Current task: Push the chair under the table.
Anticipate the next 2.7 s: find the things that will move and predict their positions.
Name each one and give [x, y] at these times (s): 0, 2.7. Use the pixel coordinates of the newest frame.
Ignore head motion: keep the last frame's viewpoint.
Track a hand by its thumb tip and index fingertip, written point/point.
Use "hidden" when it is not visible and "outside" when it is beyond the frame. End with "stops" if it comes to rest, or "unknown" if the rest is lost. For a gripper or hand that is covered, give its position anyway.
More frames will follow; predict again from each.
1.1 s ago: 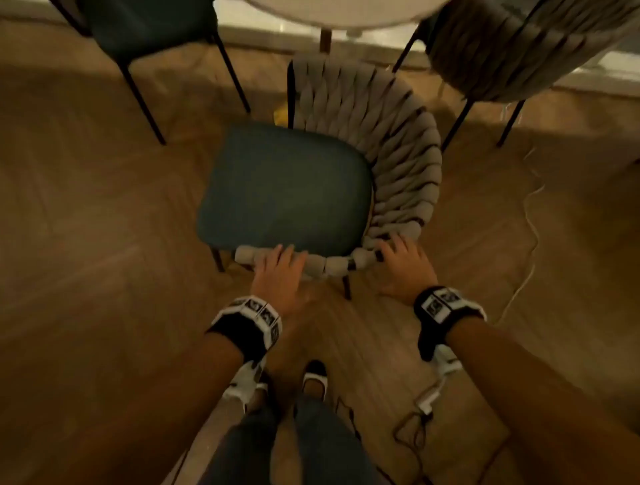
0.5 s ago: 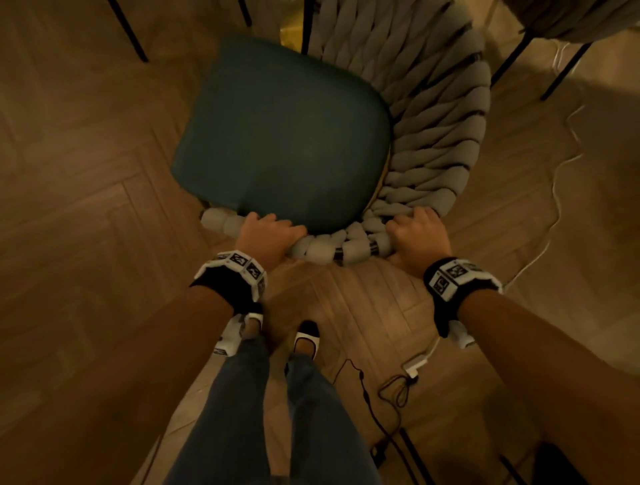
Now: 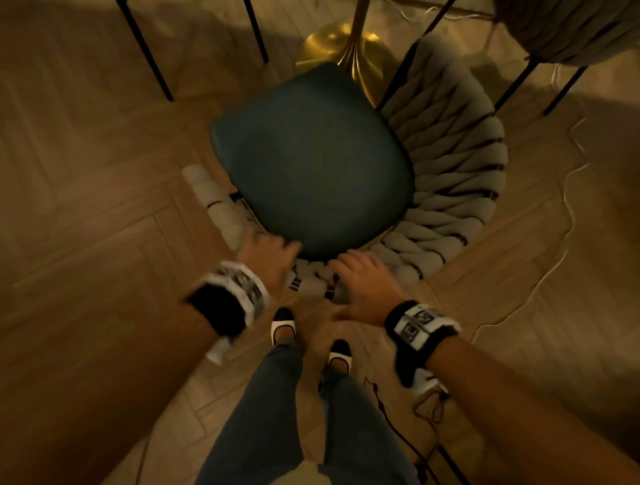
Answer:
woven-back chair with green seat: [350, 175] [355, 132]
left hand: [284, 274]/[293, 244] [309, 143]/[280, 163]
right hand: [330, 314]/[330, 265] [422, 172]/[443, 194]

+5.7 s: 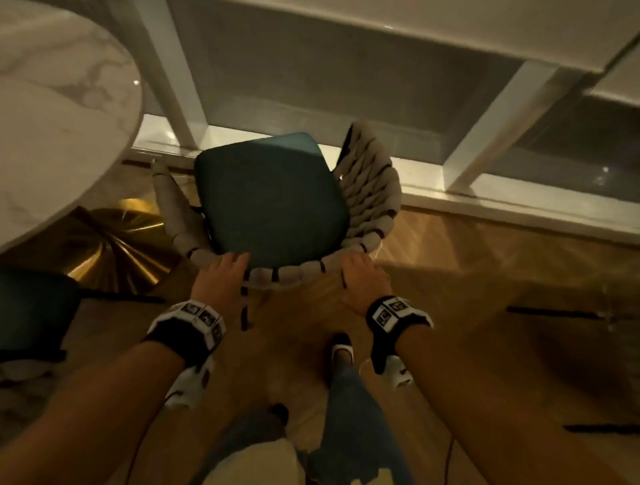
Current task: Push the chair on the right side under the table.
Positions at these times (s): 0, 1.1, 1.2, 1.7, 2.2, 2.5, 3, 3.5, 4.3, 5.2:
woven-back chair with green seat: [285, 210] [277, 239] [268, 240] [263, 238] [249, 223] [243, 228] [231, 239] stops
left hand: [249, 291]/[249, 254] [336, 301]/[323, 299] [339, 294]/[323, 294] [267, 304]/[253, 338] [264, 285]/[247, 303] [252, 294]/[239, 314] [227, 312]/[209, 339] [319, 283]/[290, 282] [316, 284]/[294, 278] [310, 274]/[297, 268]
right hand: [337, 278]/[339, 258] [366, 240]/[356, 238] [359, 229]/[353, 227] [349, 192]/[364, 199] [334, 173]/[344, 167] [330, 179]/[342, 173] [321, 198]/[334, 193] [330, 239]/[313, 225] [338, 236]/[328, 224] [330, 241]/[319, 228]

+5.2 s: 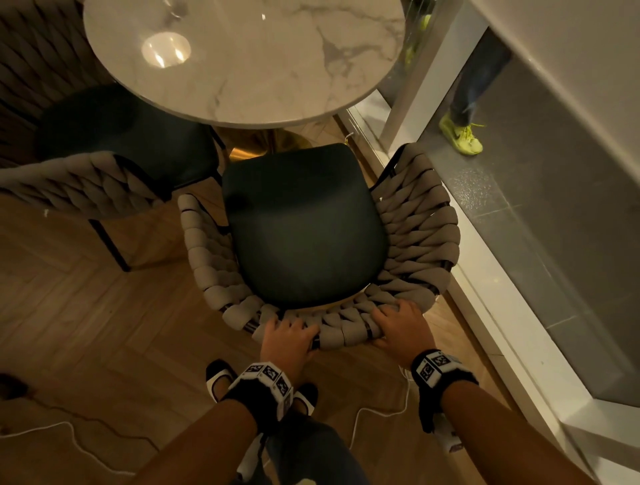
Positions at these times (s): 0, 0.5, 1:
left hand: [315, 344]/[315, 325] [329, 350]/[328, 328] [320, 351]/[316, 329]
right hand: [365, 340]/[372, 318] [380, 338]/[384, 315] [371, 337]/[376, 310]

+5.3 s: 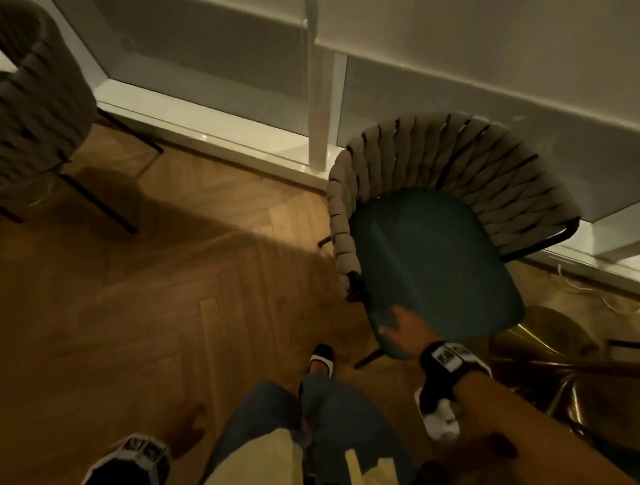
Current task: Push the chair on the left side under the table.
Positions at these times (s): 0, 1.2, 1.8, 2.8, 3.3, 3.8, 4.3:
woven-back chair with green seat: [435, 230] [419, 214] [434, 291] [465, 300] [469, 298] [459, 304] [449, 286]
left hand: [214, 422]/[207, 406] [322, 247]/[341, 244] [369, 401]/[378, 377] [390, 282]/[375, 246] [372, 284]/[390, 280] [342, 294]/[365, 288] [325, 273]/[350, 272]
right hand: [381, 332]/[393, 313] [337, 266]/[338, 265] [403, 426]/[408, 412] [458, 413]/[504, 471] [371, 331]/[386, 332] [365, 346]/[378, 342] [353, 326]/[362, 328]

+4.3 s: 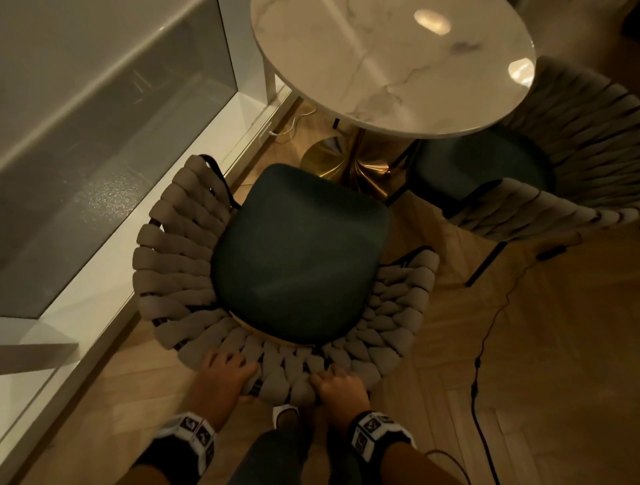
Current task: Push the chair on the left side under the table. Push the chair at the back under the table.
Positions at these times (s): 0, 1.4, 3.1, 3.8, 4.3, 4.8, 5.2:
woven-back chair with green seat: hidden hidden [469, 10] [469, 10] [469, 10] [469, 10] outside
woven-back chair with green seat: [285, 272] [294, 233] [420, 236] hidden hidden hidden hidden
left hand: [243, 421]/[249, 384] [265, 341]/[268, 320] [482, 327]/[461, 315] unknown
right hand: [313, 395]/[313, 377] [316, 337]/[324, 313] outside unknown

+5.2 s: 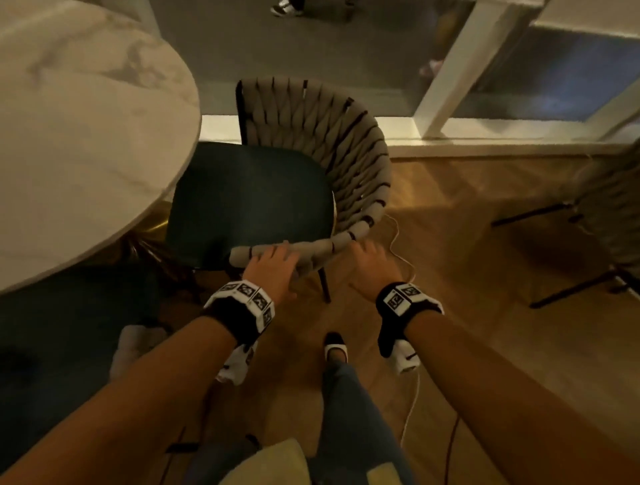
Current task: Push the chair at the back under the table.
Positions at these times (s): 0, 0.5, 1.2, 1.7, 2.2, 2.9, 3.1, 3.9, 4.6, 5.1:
woven-back chair with green seat: [285, 190] [287, 186] [289, 174] [282, 163] [285, 160] [284, 166] [292, 166] [282, 160] stops
left hand: [296, 291]/[297, 250] [311, 257]/[300, 240] [328, 234]/[318, 221] [322, 228]/[306, 209] [329, 222]/[320, 207] [327, 231]/[317, 217] [340, 229]/[332, 215] [327, 221]/[318, 207] [334, 222]/[324, 205] [307, 238]/[286, 208]
right hand: [345, 271]/[349, 247] [358, 250]/[354, 237] [368, 192]/[380, 191] [361, 181]/[383, 157] [359, 204]/[353, 191] [358, 213]/[354, 201] [372, 208]/[368, 201] [357, 204]/[353, 195] [357, 207]/[352, 192] [338, 217]/[328, 196]

